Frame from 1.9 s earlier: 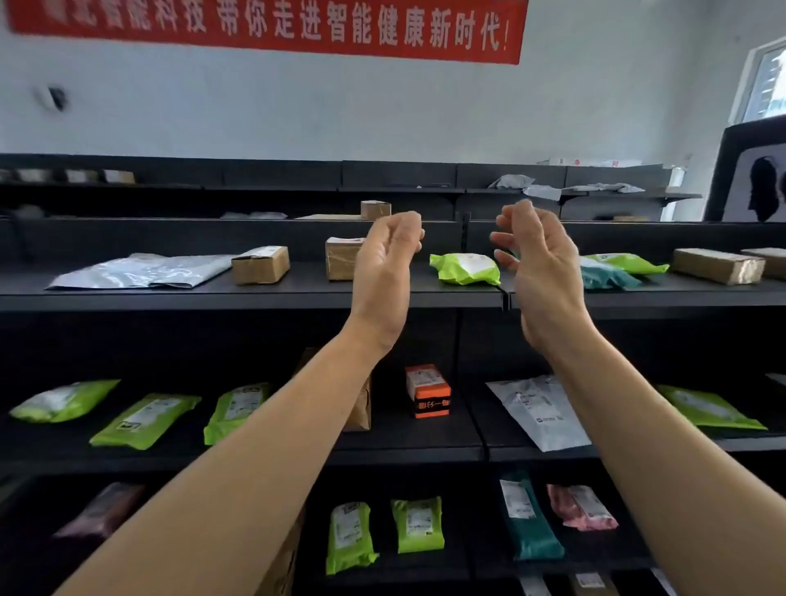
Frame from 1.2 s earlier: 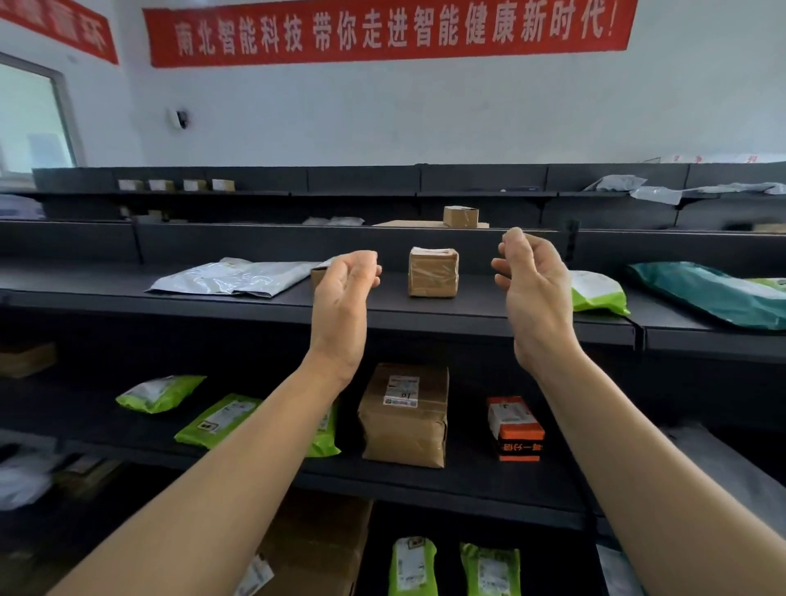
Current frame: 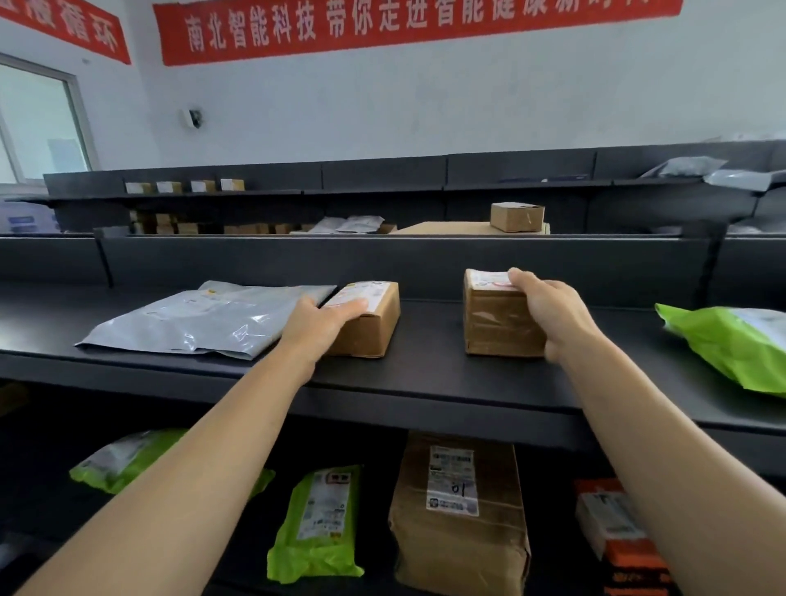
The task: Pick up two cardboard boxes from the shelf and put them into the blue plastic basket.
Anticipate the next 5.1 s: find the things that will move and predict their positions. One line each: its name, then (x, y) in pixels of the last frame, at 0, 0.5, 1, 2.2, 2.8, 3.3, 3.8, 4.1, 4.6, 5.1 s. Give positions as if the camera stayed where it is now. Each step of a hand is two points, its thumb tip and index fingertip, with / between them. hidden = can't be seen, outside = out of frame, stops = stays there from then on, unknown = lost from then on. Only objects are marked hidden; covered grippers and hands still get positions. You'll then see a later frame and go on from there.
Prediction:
flat small cardboard box: (365, 317) (409, 312) (423, 279) hidden hidden hidden hidden hidden hidden hidden
taped thick cardboard box: (504, 313) (478, 313) (505, 298) hidden hidden hidden hidden hidden hidden hidden
left hand: (362, 296)/(332, 299) (413, 290)/(393, 298) (397, 291)/(400, 271) unknown
right hand: (511, 264)/(517, 287) (481, 276)/(495, 283) (536, 281)/(531, 272) unknown

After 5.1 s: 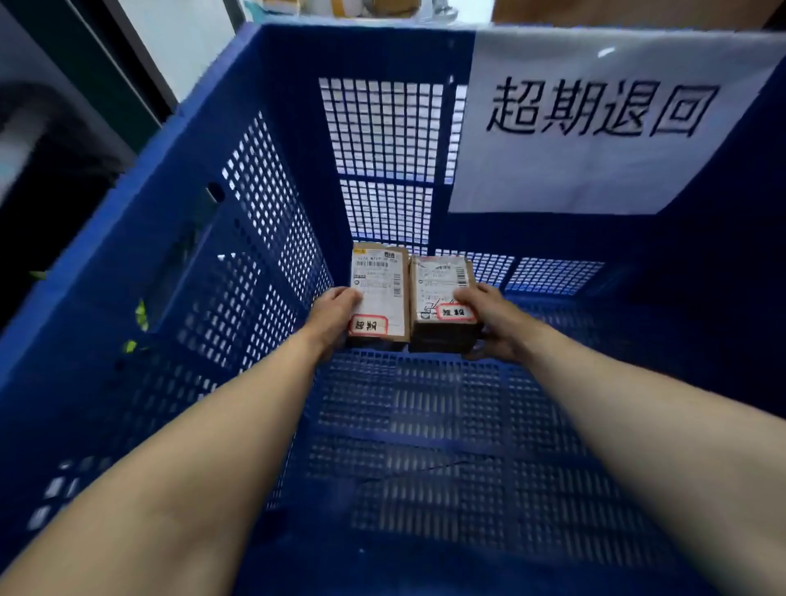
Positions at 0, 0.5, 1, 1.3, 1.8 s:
flat small cardboard box: (378, 295) (379, 312) (379, 302) (382, 301) (353, 206)
taped thick cardboard box: (442, 301) (427, 313) (427, 306) (427, 303) (435, 208)
left hand: (360, 297)/(364, 297) (369, 321)/(371, 313) (364, 320)/(367, 312) (375, 305)/(378, 302) (353, 79)/(361, 71)
right hand: (453, 296)/(459, 291) (435, 324)/(434, 310) (440, 324)/(433, 313) (436, 306)/(429, 305) (377, 35)/(371, 74)

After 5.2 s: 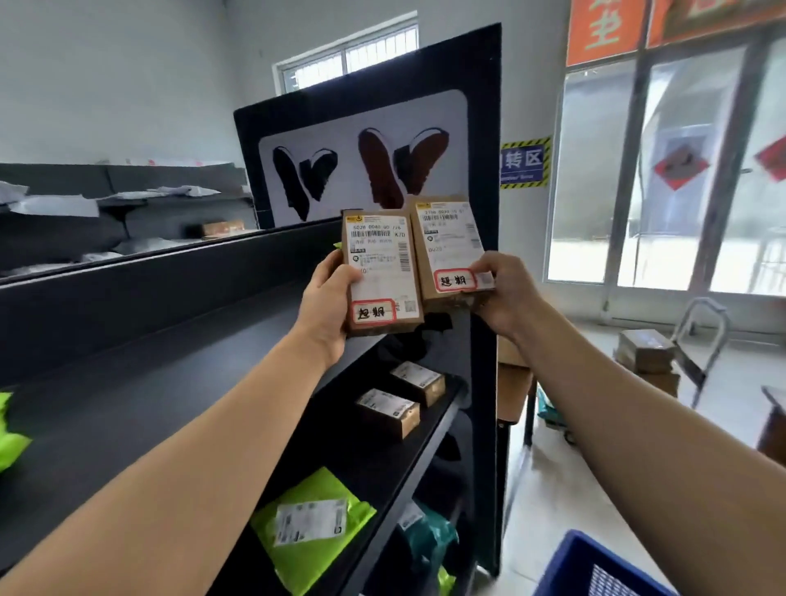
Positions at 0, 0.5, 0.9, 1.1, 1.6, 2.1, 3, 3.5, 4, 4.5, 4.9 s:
small labeled cardboard box: (381, 270) (640, 379) outside outside outside outside outside outside outside stops
small labeled cardboard box: (450, 249) (785, 384) outside outside outside outside outside outside outside stops
left hand: (359, 272)/(351, 250) (588, 367)/(584, 334) outside outside outside outside outside outside outside outside outside
right hand: (466, 270)/(453, 258) outside/(761, 374) outside outside outside outside outside outside outside outside outside

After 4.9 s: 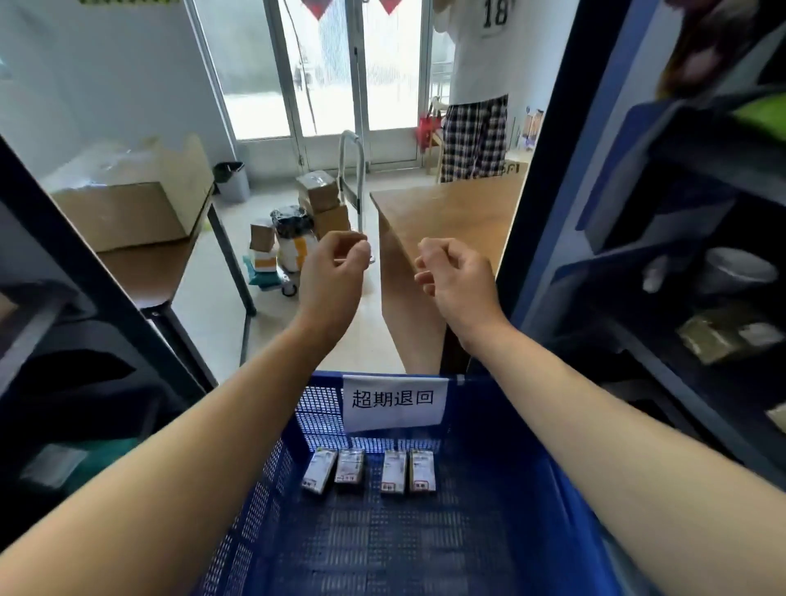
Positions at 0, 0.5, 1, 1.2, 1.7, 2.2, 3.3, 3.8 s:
left hand: (365, 241)/(373, 237) (580, 5)/outside unknown
right hand: (423, 238)/(411, 257) outside/(707, 8) unknown

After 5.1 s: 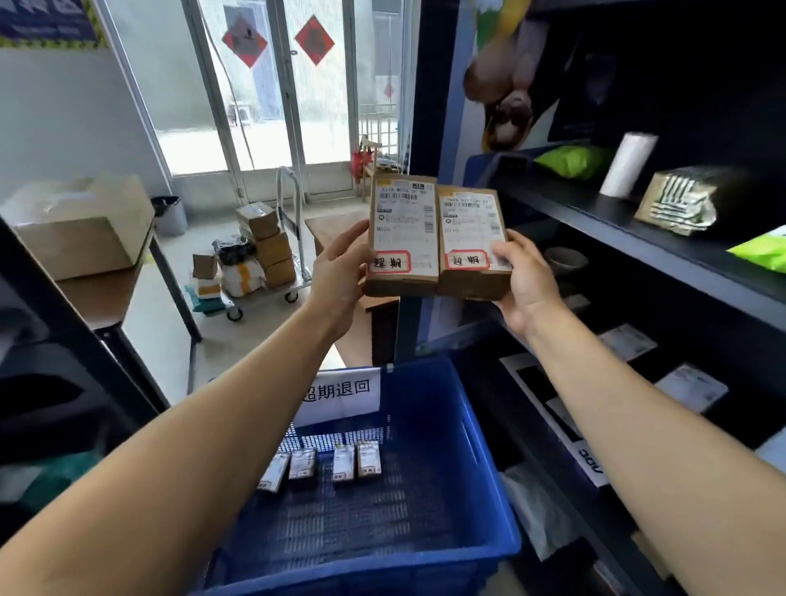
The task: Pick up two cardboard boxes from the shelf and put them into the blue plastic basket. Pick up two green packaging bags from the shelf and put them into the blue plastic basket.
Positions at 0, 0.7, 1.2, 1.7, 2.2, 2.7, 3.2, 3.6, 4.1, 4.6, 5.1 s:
small labeled cardboard box: (403, 235) (372, 248) (400, 299) (398, 385) (402, 443) (402, 457) (399, 453) (396, 447) (396, 447) (396, 447) hidden
small labeled cardboard box: (473, 242) (432, 253) (445, 299) (430, 384) (426, 441) (423, 454) (424, 452) (421, 446) (421, 446) (421, 446) hidden
left hand: (375, 257)/(373, 223) (352, 267)/(350, 240) (382, 316)/(376, 296) (386, 396)/(384, 392) (393, 448)/(393, 443) (393, 467)/(391, 460) (388, 468)/(387, 462) (387, 445)/(388, 442) (352, 337)/(355, 333) (226, 153)/(229, 140) (54, 135)/(70, 118)
right hand: (491, 246)/(496, 230) (448, 256)/(455, 243) (457, 302)/(450, 289) (438, 390)/(442, 390) (432, 445)/(434, 442) (432, 464)/(434, 460) (421, 463)/(420, 460) (405, 429)/(403, 435) (358, 329)/(355, 336) (258, 112)/(252, 126) (128, 49)/(132, 85)

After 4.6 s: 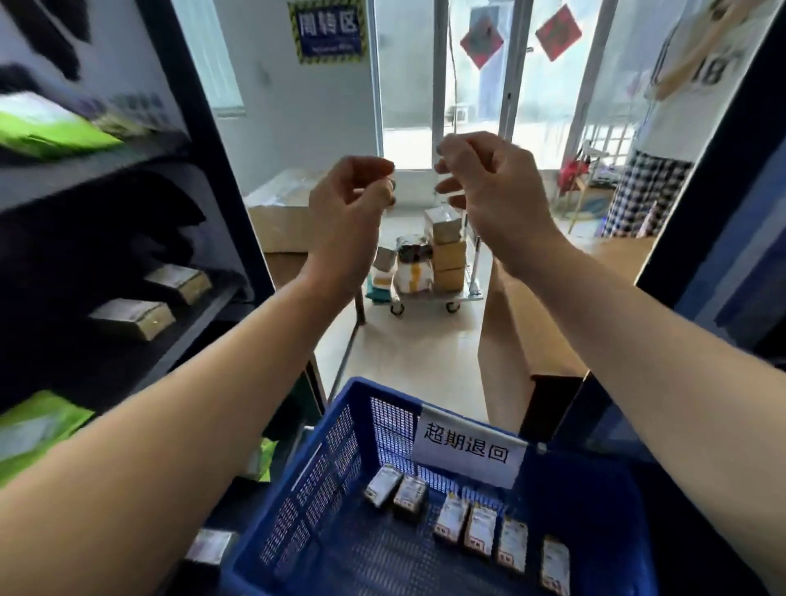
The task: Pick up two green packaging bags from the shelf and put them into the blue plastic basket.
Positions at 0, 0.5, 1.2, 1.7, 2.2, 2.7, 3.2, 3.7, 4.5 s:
left hand: (388, 187)/(397, 169) (21, 202)/(58, 170) unknown
right hand: (444, 133)/(432, 152) (174, 34)/(166, 107) unknown

